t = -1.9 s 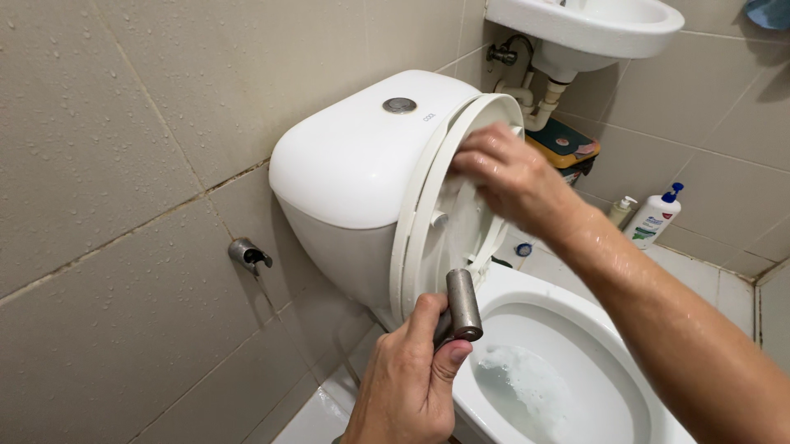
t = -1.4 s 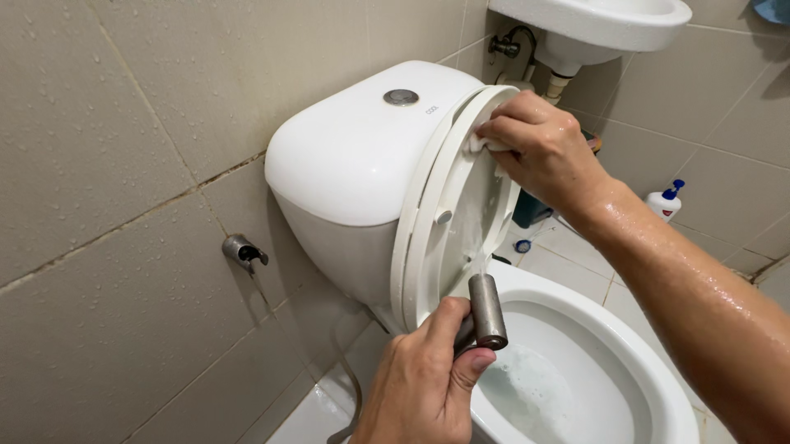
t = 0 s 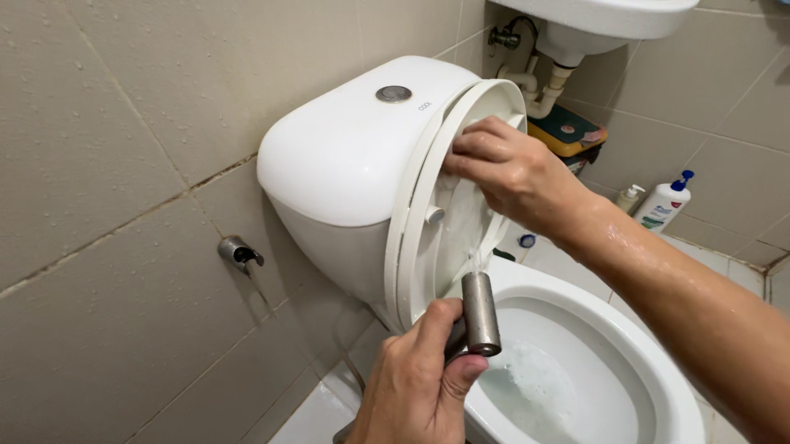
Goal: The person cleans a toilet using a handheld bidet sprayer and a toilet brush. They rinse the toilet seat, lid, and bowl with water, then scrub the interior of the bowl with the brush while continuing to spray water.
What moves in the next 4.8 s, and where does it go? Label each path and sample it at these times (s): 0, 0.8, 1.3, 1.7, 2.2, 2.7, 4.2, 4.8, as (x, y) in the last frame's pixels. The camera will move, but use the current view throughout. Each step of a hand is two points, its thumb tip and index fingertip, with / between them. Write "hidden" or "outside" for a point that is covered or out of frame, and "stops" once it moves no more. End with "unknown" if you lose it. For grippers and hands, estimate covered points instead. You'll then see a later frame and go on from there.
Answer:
metal bidet sprayer: (479, 314) (430, 337) (457, 361) (461, 357) (469, 357) (491, 357) (484, 380) (484, 351)
small white cleaning cloth: (449, 175) (456, 215) (449, 250) (429, 279) (427, 267) (432, 267) (458, 343) (492, 286)
left hand: (482, 350)/(469, 318) (431, 370)/(424, 343) (461, 401)/(447, 362) (466, 389)/(451, 353) (469, 387)/(457, 346) (492, 390)/(479, 355) (481, 393)/(463, 386) (480, 371)/(464, 364)
right hand: (483, 167)/(455, 160) (449, 228)/(453, 217) (440, 273)/(458, 250) (413, 315)/(424, 283) (417, 302)/(436, 266) (411, 319)/(426, 279) (442, 363)/(461, 346) (482, 287)/(486, 287)

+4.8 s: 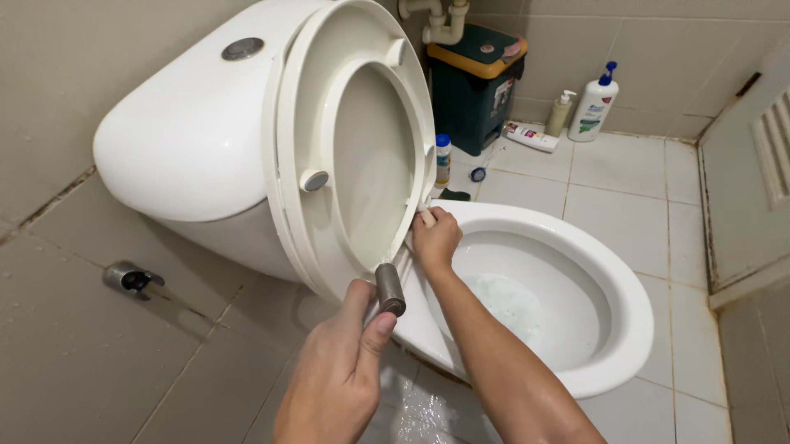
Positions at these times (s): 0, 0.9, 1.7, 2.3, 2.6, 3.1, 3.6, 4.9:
metal bidet sprayer: (389, 290) (340, 252) (338, 250) (347, 249) (347, 251) (363, 236) (365, 120) outside
small white cleaning cloth: (426, 216) (316, 148) (311, 91) (308, 138) (352, 28) (348, 62) outside (419, 96)
left hand: (384, 312)/(376, 307) (335, 284)/(340, 250) (337, 276)/(338, 257) (348, 276)/(344, 257) (344, 280)/(345, 257) (359, 267)/(358, 245) (382, 133)/(350, 130) outside
right hand: (416, 220)/(421, 218) (342, 100)/(308, 107) (326, 71)/(298, 81) (334, 134)/(301, 124) (351, 25)/(333, 29) (358, 76)/(344, 46) (334, 31)/outside (413, 100)/(409, 96)

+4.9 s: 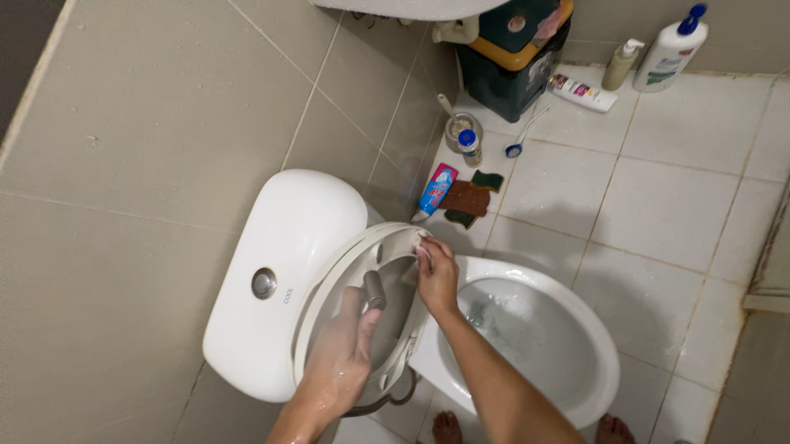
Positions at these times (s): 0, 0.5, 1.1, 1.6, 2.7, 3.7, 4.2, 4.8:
metal bidet sprayer: (374, 291) (408, 280) (401, 283) (385, 323) (483, 336) (449, 394) (462, 404) (453, 393)
small white cleaning cloth: (418, 241) (428, 240) (431, 239) (389, 223) hidden (450, 287) (435, 301) (438, 289)
left hand: (372, 311)/(363, 309) (410, 295)/(404, 290) (406, 301)/(394, 299) (386, 335)/(382, 320) (479, 360)/(471, 340) (451, 404)/(444, 396) (460, 416)/(455, 407) (451, 405)/(453, 389)
right hand: (412, 249)/(410, 240) (430, 243)/(429, 235) (427, 236)/(427, 229) (405, 231)/(396, 219) (449, 295)/(452, 280) (447, 287)/(446, 279) (432, 299)/(432, 290) (436, 281)/(432, 277)

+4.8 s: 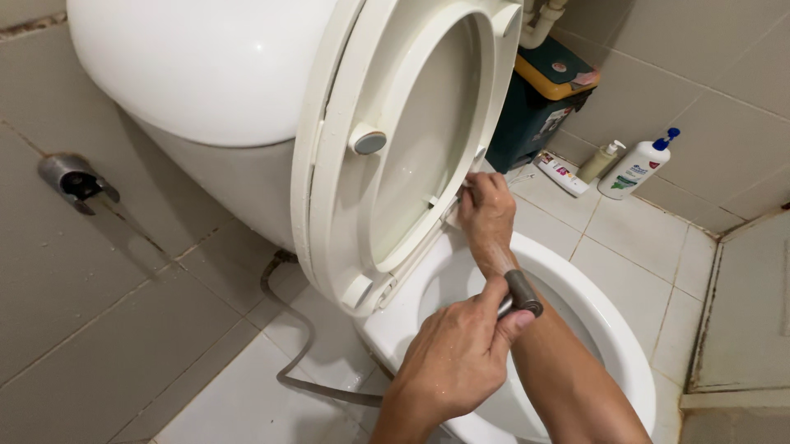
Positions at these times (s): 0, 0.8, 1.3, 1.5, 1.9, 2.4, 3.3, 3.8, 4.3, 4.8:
metal bidet sprayer: (522, 295) (495, 282) (486, 285) (495, 312) (481, 340) (463, 349) (412, 352) (447, 332) (468, 322) (492, 311)
small white cleaning cloth: (459, 207) (458, 210) (443, 225) (472, 197) (406, 251) (442, 219) (392, 294) (423, 253) (447, 221) (451, 225)
left hand: (523, 310)/(508, 302) (501, 299)/(477, 295) (489, 305)/(470, 296) (497, 337)/(471, 324) (483, 369)/(461, 347) (471, 373)/(444, 359) (412, 386)/(388, 337) (448, 354)/(429, 340) (470, 336)/(446, 338) (491, 325)/(470, 325)
right hand: (463, 193)/(464, 181) (460, 196)/(459, 184) (453, 196)/(457, 188) (467, 187)/(475, 179) (407, 250)/(409, 238) (445, 223)/(440, 207) (373, 312)/(385, 288) (418, 267)/(426, 237) (462, 252)/(451, 227) (466, 243)/(449, 216)

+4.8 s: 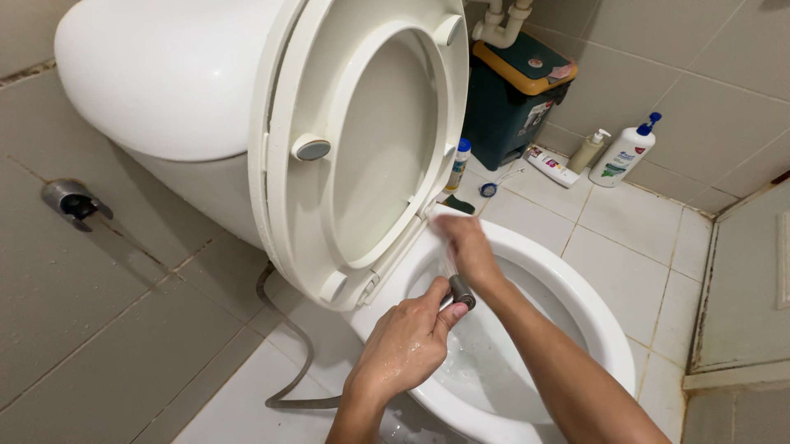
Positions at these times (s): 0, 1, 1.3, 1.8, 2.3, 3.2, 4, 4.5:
metal bidet sprayer: (462, 292) (455, 295) (462, 292) (500, 310) (503, 306) (580, 344) outside (551, 434)
small white cleaning cloth: (434, 222) (446, 218) (449, 229) (560, 279) (606, 322) (597, 329) (606, 344) hidden
left hand: (460, 304)/(445, 307) (454, 305)/(439, 305) (460, 302)/(447, 300) (496, 323)/(482, 317) (497, 319)/(477, 324) (575, 356)/(554, 354) outside/(602, 443) (545, 438)/(523, 436)
right hand: (450, 237)/(431, 214) (453, 217)/(452, 201) (454, 208)/(459, 213) (564, 254)/(576, 273) (603, 297)/(626, 312) (583, 324)/(614, 321) (600, 333)/(629, 304) (497, 436)/(490, 422)

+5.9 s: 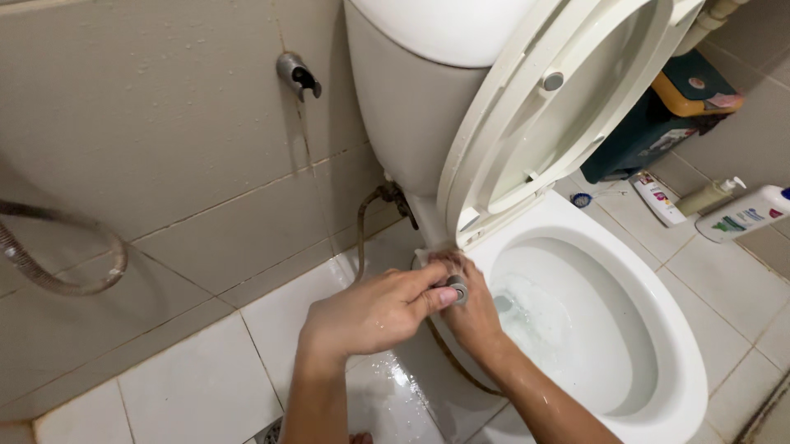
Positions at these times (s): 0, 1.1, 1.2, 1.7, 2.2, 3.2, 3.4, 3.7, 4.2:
metal bidet sprayer: (454, 290) (467, 292) (468, 292) (480, 294) (494, 281) (549, 270) (575, 265) (572, 263) (591, 271)
small white cleaning cloth: (427, 259) (479, 265) (505, 248) (477, 256) (486, 264) (556, 199) (553, 214) (549, 212) (616, 242)
left hand: (455, 289)/(450, 288) (465, 293)/(453, 293) (465, 293)/(445, 299) (474, 297)/(452, 303) (495, 284)/(484, 274) (547, 278)/(521, 278) (573, 275)/(557, 267) (571, 275)/(548, 275) (587, 280)/(567, 284)
right hand: (438, 291)/(434, 270) (491, 288)/(486, 260) (500, 272)/(511, 245) (469, 262)/(481, 244) (472, 282)/(476, 257) (541, 219)/(549, 203) (538, 236)/(549, 211) (550, 218)/(561, 191) (626, 269)/(623, 236)

